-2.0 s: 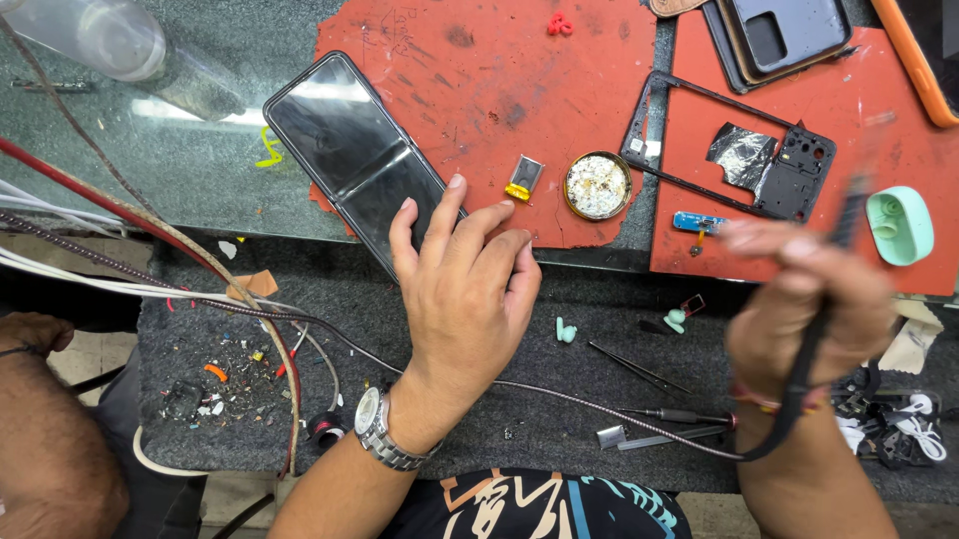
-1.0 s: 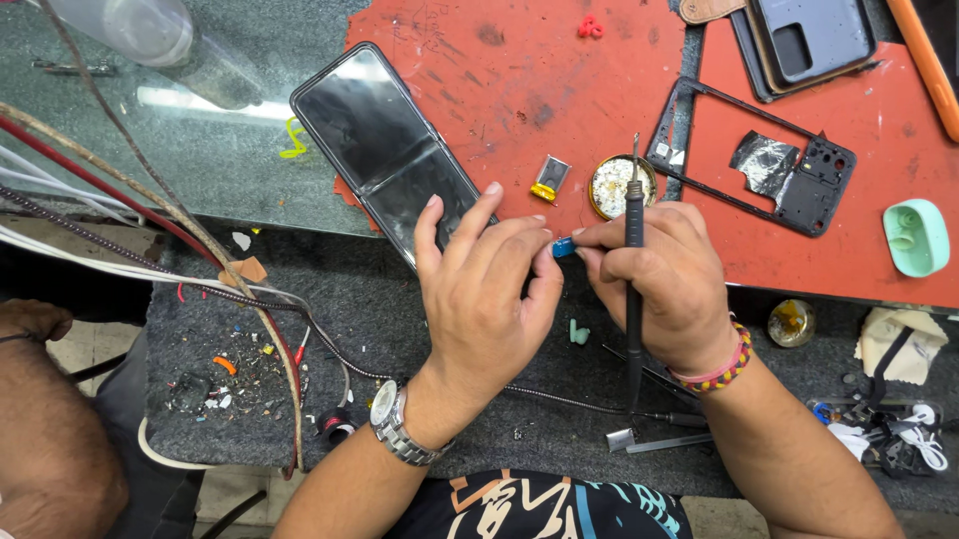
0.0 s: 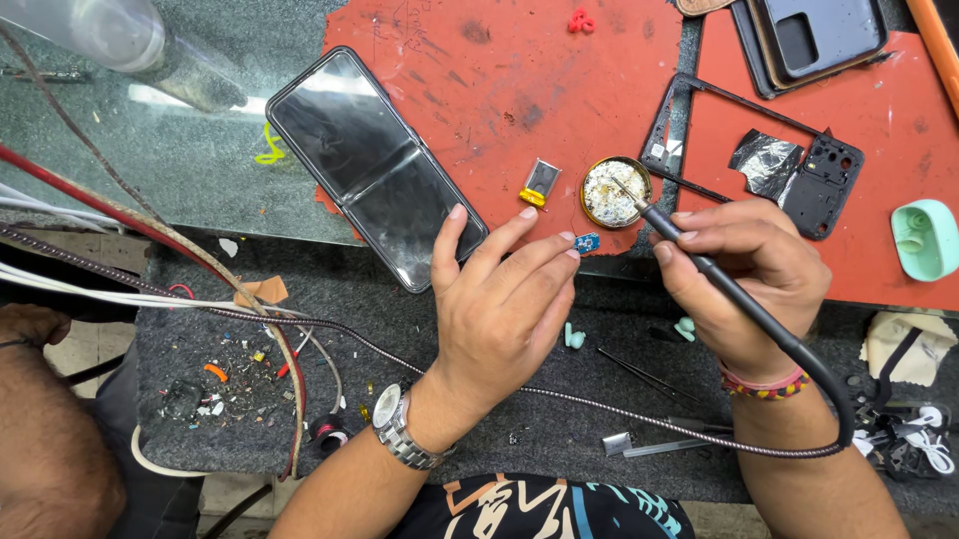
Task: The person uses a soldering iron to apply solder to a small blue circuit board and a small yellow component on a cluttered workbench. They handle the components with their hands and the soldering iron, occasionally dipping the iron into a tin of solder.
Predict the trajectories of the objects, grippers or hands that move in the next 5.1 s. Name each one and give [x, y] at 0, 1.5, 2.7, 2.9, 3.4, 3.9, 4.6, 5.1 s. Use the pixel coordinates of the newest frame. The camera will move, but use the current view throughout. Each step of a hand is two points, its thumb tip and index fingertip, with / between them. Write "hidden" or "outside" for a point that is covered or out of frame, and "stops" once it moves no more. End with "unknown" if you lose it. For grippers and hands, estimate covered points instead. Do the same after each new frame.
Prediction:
black soldering iron: [707, 269] [699, 287] [698, 317] [697, 318] [698, 315] [699, 315] [693, 283] [687, 284]
right hand: [666, 245]/[686, 244] [656, 271]/[676, 264] [653, 314]/[667, 306] [653, 314]/[667, 306] [650, 311]/[667, 303] [652, 308]/[668, 303] [642, 266]/[662, 257] [639, 267]/[655, 258]

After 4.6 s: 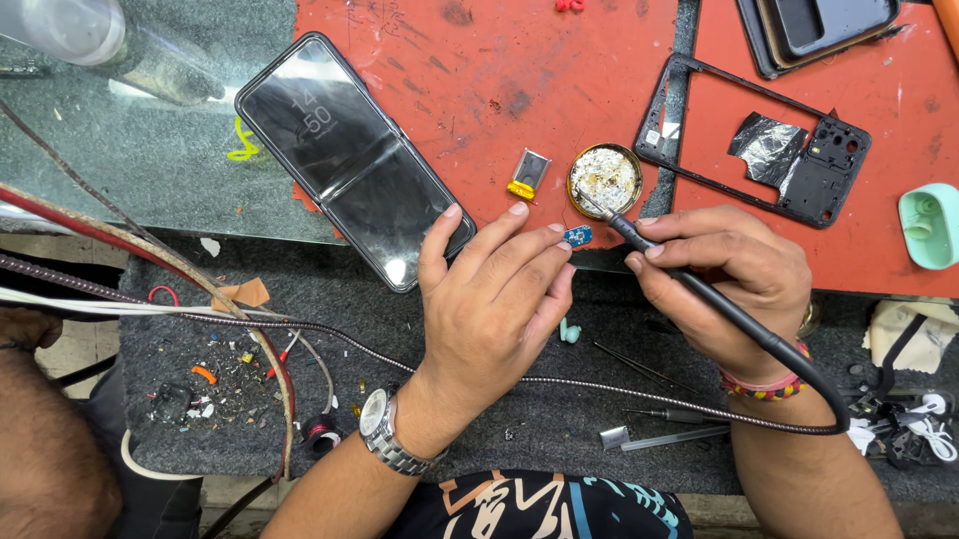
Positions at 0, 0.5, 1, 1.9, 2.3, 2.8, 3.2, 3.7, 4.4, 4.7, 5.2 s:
black soldering iron: [689, 279] [683, 279] [681, 281] [698, 309] [697, 308] [700, 308] [703, 308] [696, 276] [697, 278] [708, 308] [697, 309]
right hand: [636, 261]/[656, 252] [633, 262]/[649, 253] [633, 266]/[648, 252] [648, 305]/[673, 304] [646, 305]/[671, 305] unknown

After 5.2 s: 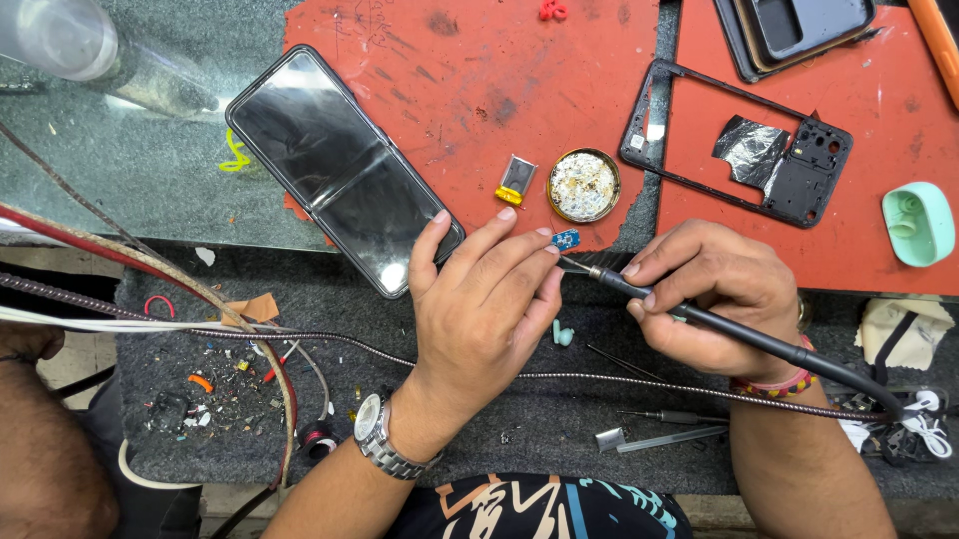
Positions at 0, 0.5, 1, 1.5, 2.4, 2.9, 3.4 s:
black soldering iron: [683, 310] [684, 310] [710, 318] [709, 328] [689, 322] stops
right hand: [637, 309]/[657, 304] [640, 308]/[659, 304] [663, 303]/[686, 300] [669, 318]/[682, 318] [641, 319]/[654, 304] stops

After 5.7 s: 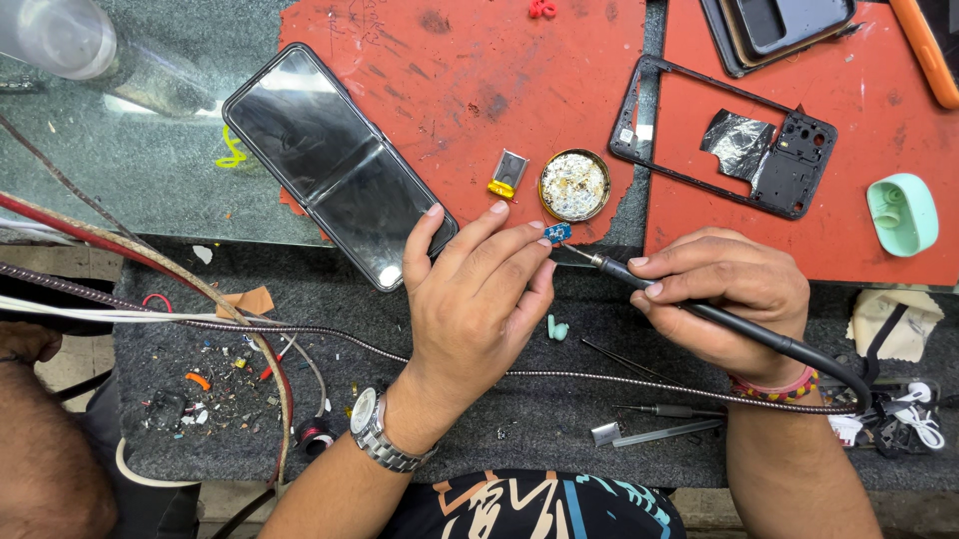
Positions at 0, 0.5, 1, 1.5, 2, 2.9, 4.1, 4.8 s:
black soldering iron: [692, 305] [695, 306] [700, 301] [714, 291] [699, 288] [668, 279] [668, 284] [668, 272]
right hand: [639, 303]/[654, 290] [647, 299]/[665, 290] [654, 292]/[674, 281] [668, 282]/[688, 270] [656, 278]/[672, 262] [623, 272]/[638, 247] [623, 275]/[641, 251] [624, 267]/[636, 240]

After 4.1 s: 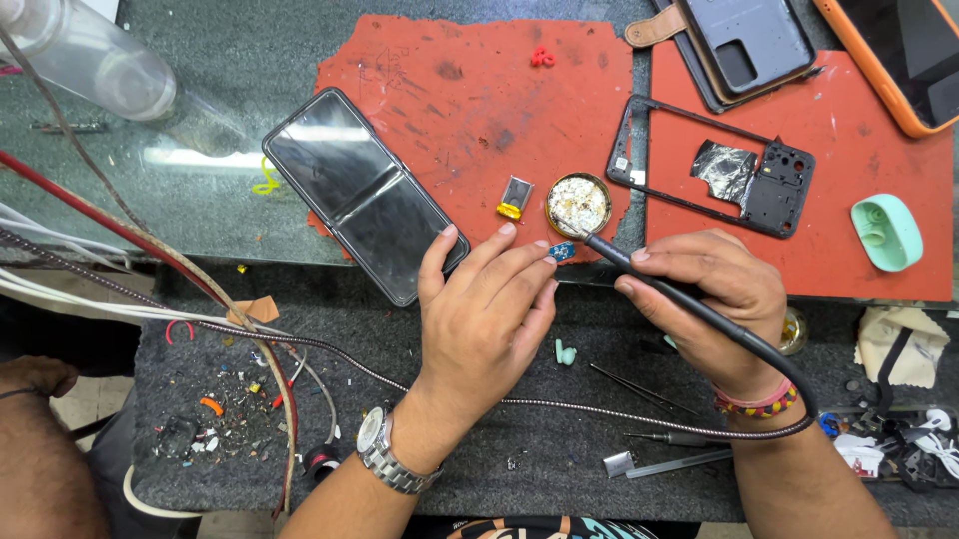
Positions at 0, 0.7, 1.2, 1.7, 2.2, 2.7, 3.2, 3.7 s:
black soldering iron: [668, 292] [667, 281] [660, 281] [680, 319] [668, 321] [672, 321] [679, 321] [694, 326]
right hand: [625, 286]/[641, 261] [626, 279]/[636, 251] [620, 283]/[628, 254] [653, 316]/[666, 302] [643, 326]/[651, 311] [643, 326]/[648, 311] [652, 327]/[661, 311] [661, 325]/[670, 312]

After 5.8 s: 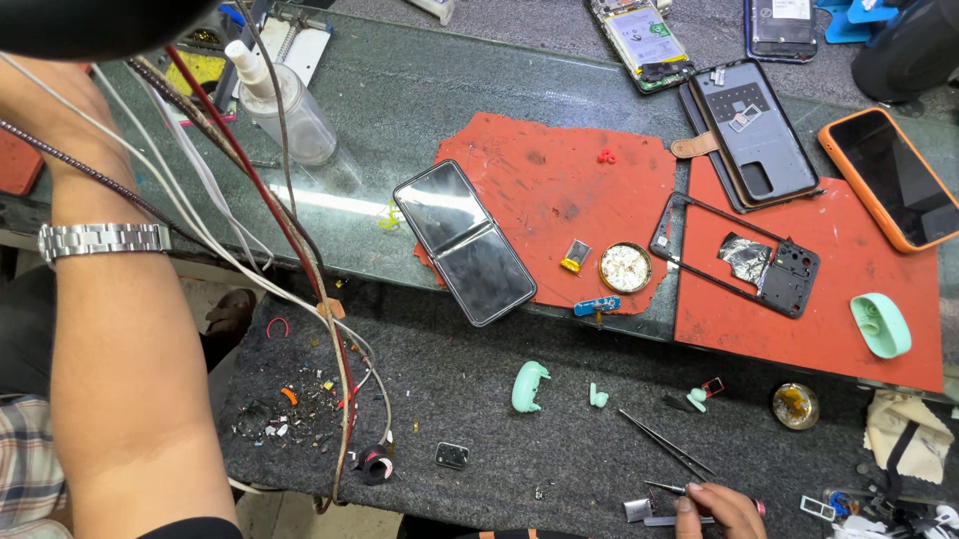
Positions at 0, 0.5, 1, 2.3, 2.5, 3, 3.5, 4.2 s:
white cable: [187, 217] [191, 222] [197, 228] [203, 254] [238, 312] outside [380, 383] [479, 270]
right hand: [682, 492]/[695, 482] [679, 489]/[688, 480] [670, 496]/[675, 487] [600, 475]/[599, 461] [594, 480]/[592, 466] outside/[555, 507] [557, 535]/[542, 528] [657, 444]/[627, 433]

